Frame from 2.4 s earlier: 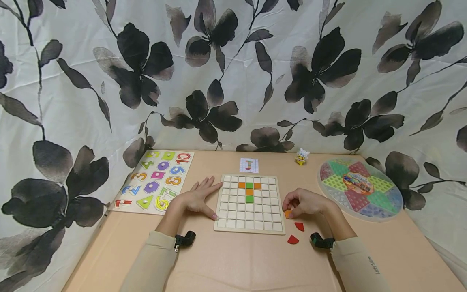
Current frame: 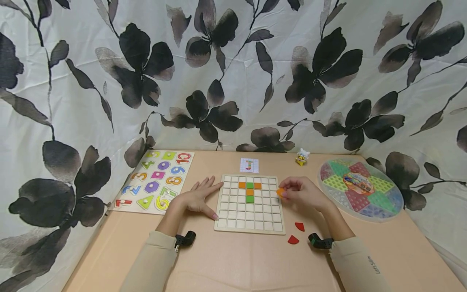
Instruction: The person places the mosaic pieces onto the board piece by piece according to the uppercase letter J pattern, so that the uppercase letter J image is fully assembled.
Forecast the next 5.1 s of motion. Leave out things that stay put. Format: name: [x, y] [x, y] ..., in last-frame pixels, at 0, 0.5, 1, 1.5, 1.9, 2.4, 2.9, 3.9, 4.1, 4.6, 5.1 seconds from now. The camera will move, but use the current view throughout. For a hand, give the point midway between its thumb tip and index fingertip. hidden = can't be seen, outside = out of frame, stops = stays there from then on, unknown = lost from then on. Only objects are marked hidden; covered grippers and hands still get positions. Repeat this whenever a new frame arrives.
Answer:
orange square mosaic piece: [281, 192] [274, 190] [268, 189] [263, 188] [259, 190] [254, 195] [251, 199] [250, 206] stops
right hand: [279, 192] [274, 190] [268, 190] [263, 190] [259, 193] [253, 198] [251, 203] [249, 209] stops

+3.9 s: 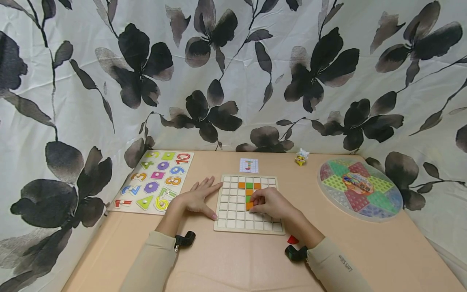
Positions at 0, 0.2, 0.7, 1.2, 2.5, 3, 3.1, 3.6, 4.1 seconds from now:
right hand: [249, 209] [249, 210] [249, 210] [249, 210] [249, 208] [254, 205] [256, 206] [277, 210] [288, 215]

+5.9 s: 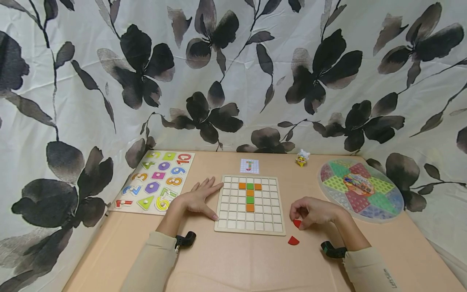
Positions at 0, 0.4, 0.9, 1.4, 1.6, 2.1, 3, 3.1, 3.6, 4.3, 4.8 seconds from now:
red quarter-circle mosaic piece: [297, 223] [296, 218] [292, 214] [289, 205] [287, 203] [280, 199] [268, 199] [267, 200] [258, 206] [252, 211] [250, 216]
right hand: [296, 227] [294, 222] [291, 217] [287, 206] [286, 205] [279, 201] [266, 201] [265, 201] [257, 206] [250, 211] [246, 216]

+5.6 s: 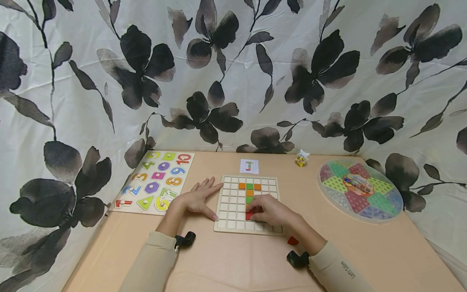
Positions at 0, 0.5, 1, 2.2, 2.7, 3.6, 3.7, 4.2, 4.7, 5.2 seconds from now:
right hand: [246, 218] [246, 218] [246, 218] [259, 210] [278, 226] [286, 241] [287, 242] [290, 243] stops

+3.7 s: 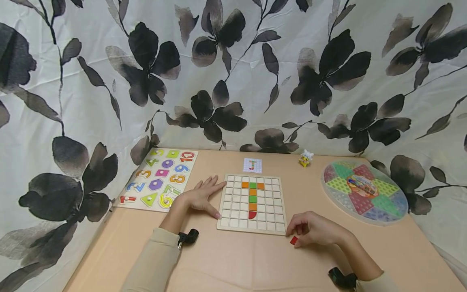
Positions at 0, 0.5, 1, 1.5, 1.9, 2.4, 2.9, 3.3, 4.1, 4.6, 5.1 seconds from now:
red quarter-circle mosaic piece: [294, 241] [295, 241] [294, 240] [294, 240] [294, 238] [290, 235] [282, 226] [274, 218] [258, 209] [254, 204] [251, 205]
right hand: [290, 242] [292, 243] [295, 242] [295, 242] [294, 241] [290, 236] [282, 228] [274, 220] [258, 213] [251, 209] [247, 208]

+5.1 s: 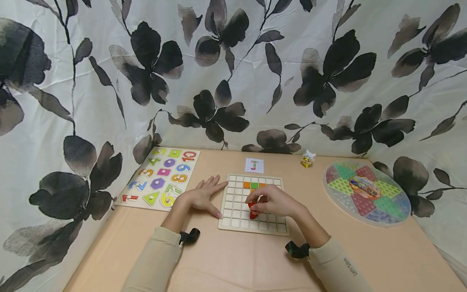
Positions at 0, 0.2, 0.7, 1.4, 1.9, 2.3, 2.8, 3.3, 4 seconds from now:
red quarter-circle mosaic piece: [252, 204] [250, 204] [248, 206] [246, 211] [246, 213] stops
right hand: [248, 208] [247, 207] [244, 208] [242, 212] [242, 214] stops

